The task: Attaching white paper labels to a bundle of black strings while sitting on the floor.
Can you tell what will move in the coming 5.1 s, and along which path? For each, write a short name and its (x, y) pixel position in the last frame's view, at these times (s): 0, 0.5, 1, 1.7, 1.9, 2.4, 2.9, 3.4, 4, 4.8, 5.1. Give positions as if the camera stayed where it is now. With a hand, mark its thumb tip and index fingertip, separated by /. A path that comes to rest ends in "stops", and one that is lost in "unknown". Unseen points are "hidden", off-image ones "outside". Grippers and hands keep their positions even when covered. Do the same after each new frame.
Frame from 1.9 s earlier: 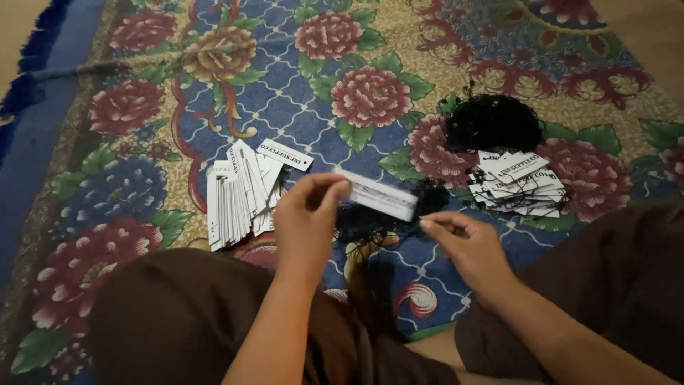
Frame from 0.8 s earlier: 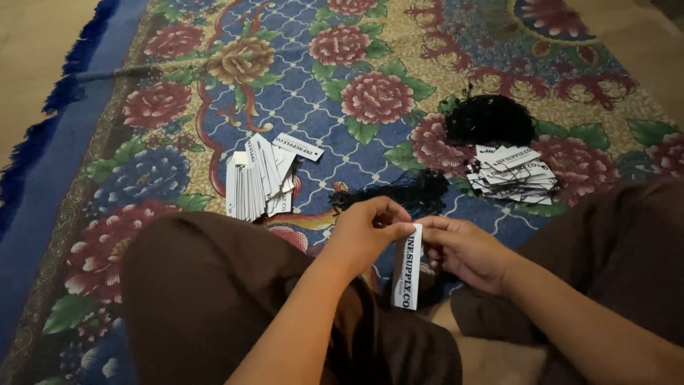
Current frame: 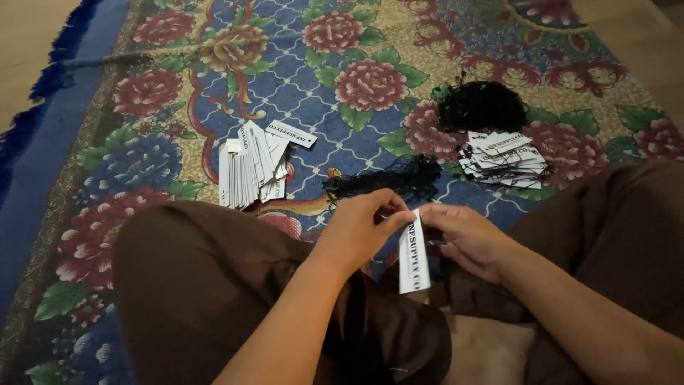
white paper label: (413, 252) (404, 254) (396, 245) (404, 228) (410, 213) (422, 199) (431, 207) (406, 215) (390, 209) (412, 224) (413, 220)
black string: (415, 211) (415, 211) (414, 210) (391, 201) (393, 186) (422, 194) (395, 194) (422, 193) (411, 191) (401, 188) (415, 192)
left hand: (406, 215)/(403, 216) (404, 214)/(406, 212) (401, 217)/(403, 211) (371, 190)/(372, 195) (319, 178)/(330, 179) (399, 219)/(393, 222) (337, 186)/(349, 194) (399, 231)/(403, 212) (421, 215)/(414, 217) (378, 178)/(382, 198) (414, 202)/(411, 205)
right hand: (420, 215)/(410, 222) (423, 215)/(410, 219) (423, 208)/(409, 218) (419, 214)/(415, 214) (441, 198)/(436, 195) (454, 187)/(448, 186) (448, 194)/(434, 190) (437, 197)/(421, 197) (431, 194)/(417, 200) (430, 193)/(415, 196) (426, 187)/(417, 187)

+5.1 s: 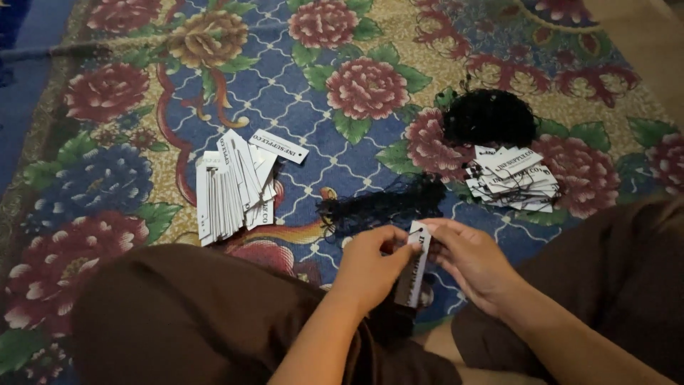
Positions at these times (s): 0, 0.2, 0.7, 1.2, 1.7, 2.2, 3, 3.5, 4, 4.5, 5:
white paper label: (414, 264) (414, 271) (394, 239) (375, 234) (415, 261) (404, 242) (402, 232) (425, 223) (435, 219) (433, 219) (424, 231)
black string: (416, 231) (415, 234) (396, 233) (401, 232) (430, 228) (386, 218) (373, 211) (401, 213) (403, 219) hidden hidden
left hand: (416, 247)/(412, 246) (408, 240)/(408, 241) (368, 209)/(376, 212) (362, 208)/(368, 210) (423, 243)/(422, 241) (388, 213)/(379, 215) (378, 211)/(362, 208) (414, 220)/(408, 226) (410, 225)/(411, 221) (422, 226)/(420, 229) (416, 242)/(413, 224)
right hand: (429, 226)/(417, 222) (425, 228)/(413, 225) (412, 242)/(404, 240) (424, 239)/(419, 234) (443, 221)/(437, 212) (418, 245)/(408, 238) (419, 243)/(400, 239) (422, 240)/(417, 229) (436, 223)/(430, 224) (436, 227)/(433, 226) (424, 243)/(426, 228)

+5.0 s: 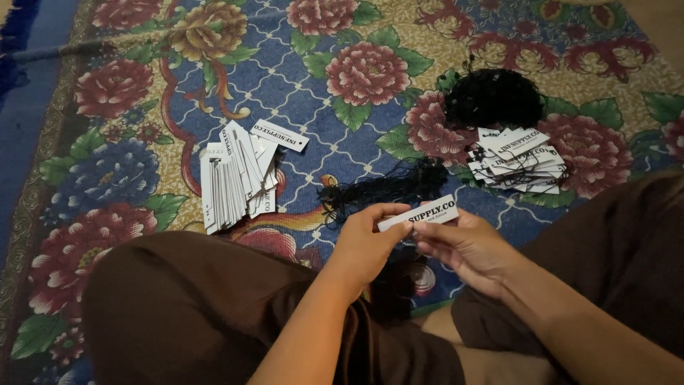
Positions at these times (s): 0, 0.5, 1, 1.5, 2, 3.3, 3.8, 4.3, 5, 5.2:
white paper label: (418, 216) (421, 214) (458, 185) (532, 146) (524, 156) (525, 150) (525, 150) (525, 150) (485, 166) (475, 170)
black string: hidden hidden (434, 191) (508, 167) hidden (451, 176) (423, 213) (411, 196) (429, 169) (432, 168)
left hand: (410, 228)/(409, 210) (403, 223)/(403, 220) (406, 206)/(391, 206) (394, 214)/(385, 209) (384, 213)/(379, 208) (399, 223)/(390, 207) (420, 231)/(423, 226) (374, 203)/(384, 201) (360, 199)/(363, 199) (358, 202)/(360, 198)
right hand: (421, 229)/(425, 214) (421, 225)/(427, 202) (462, 190)/(465, 186) (540, 149)/(538, 151) (539, 158)/(561, 156) (462, 180)/(455, 164) (428, 222)/(421, 215) (447, 201)/(445, 192) (498, 154)/(495, 142) (510, 150)/(506, 136)

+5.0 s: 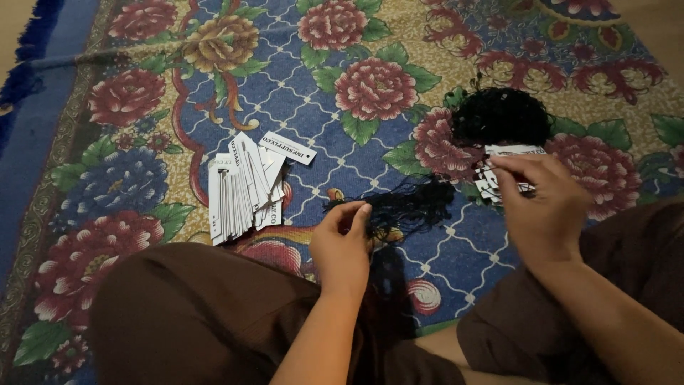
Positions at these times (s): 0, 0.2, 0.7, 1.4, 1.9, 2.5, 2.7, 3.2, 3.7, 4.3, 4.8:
white paper label: (489, 182) (478, 186) (453, 194) (430, 217) (351, 197) (371, 211) (367, 204) (379, 205) (412, 231) (418, 222) (410, 212)
black string: (433, 184) (436, 182) (478, 176) (452, 185) (348, 166) (370, 183) (366, 177) (370, 174) hidden hidden (400, 192)
left hand: (364, 211)/(366, 211) (362, 214)/(364, 209) (390, 214)/(383, 205) (408, 226)/(417, 217) (343, 211)/(345, 200) (363, 224)/(372, 204) (379, 221)/(365, 204) (393, 212)/(398, 204) (406, 245)/(401, 244) (409, 229)/(420, 221) (402, 226)/(408, 223)
right hand: (501, 171)/(499, 159) (514, 168)/(510, 154) (492, 178)/(497, 165) (488, 185)/(481, 166) (474, 200)/(468, 184) (409, 301)/(401, 292) (409, 300)/(403, 292) (411, 293)/(400, 290) (438, 228)/(438, 211) (443, 213)/(434, 208) (415, 241)/(415, 231)

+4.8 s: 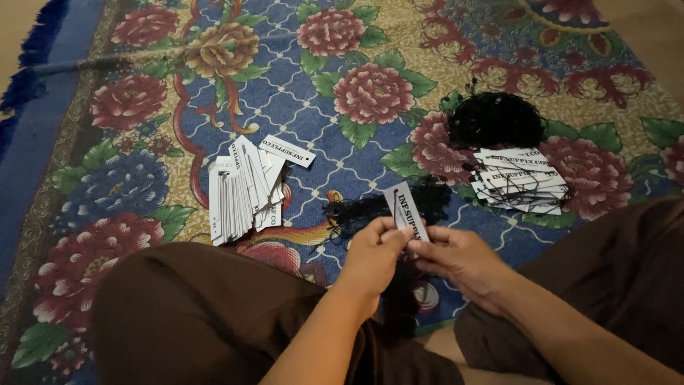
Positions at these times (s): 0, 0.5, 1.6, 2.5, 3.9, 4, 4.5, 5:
white paper label: (407, 216) (410, 219) (431, 216) (491, 160) (455, 253) (459, 279) (423, 220) (403, 221)
black string: (397, 197) (383, 208) (398, 215) hidden (434, 230) (437, 243) hidden hidden
left hand: (400, 230)/(405, 227) (396, 207)/(401, 206) (412, 216)/(421, 234) (405, 217)/(402, 208) (429, 243)/(425, 237) (432, 265)/(429, 259) (394, 213)/(402, 213) (373, 213)/(378, 216)
right hand: (413, 244)/(412, 235) (422, 238)/(421, 232) (443, 214)/(424, 218) (506, 168)/(494, 165) (455, 208)/(449, 219) (457, 201)/(455, 220) (455, 221)/(447, 213) (439, 229)/(435, 223)

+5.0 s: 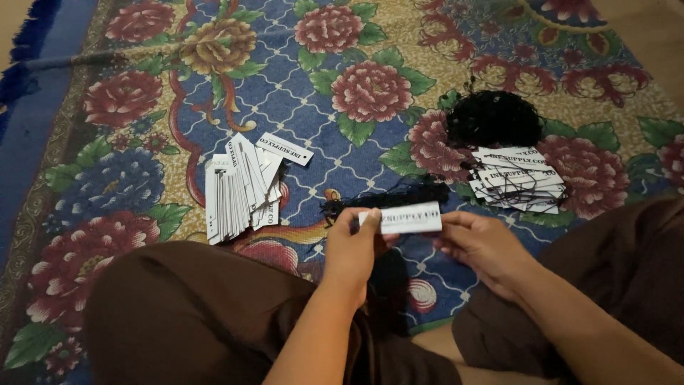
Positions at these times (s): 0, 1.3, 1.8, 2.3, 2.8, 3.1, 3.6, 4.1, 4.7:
white paper label: (401, 219) (487, 170) (523, 176) stops
black string: hidden (478, 182) (512, 192) hidden hidden hidden hidden hidden hidden
black string: hidden hidden hidden hidden (417, 225) (420, 227) (412, 236) (407, 253) (404, 230)
left hand: (370, 211)/(375, 214) (382, 222)/(385, 213) (374, 223)/(380, 218) (385, 253)/(387, 227) (371, 256)/(372, 229) (398, 262)/(402, 234) (405, 273)/(414, 241) (422, 261)/(417, 253) (362, 225)/(360, 222)
right hand: (437, 227)/(433, 221) (531, 169)/(517, 155) (573, 173)/(574, 162) (411, 250)/(403, 220) (428, 237)/(430, 226) (428, 229)/(437, 230) (419, 253)/(416, 253) (419, 265)/(421, 264) (444, 236)/(443, 236)

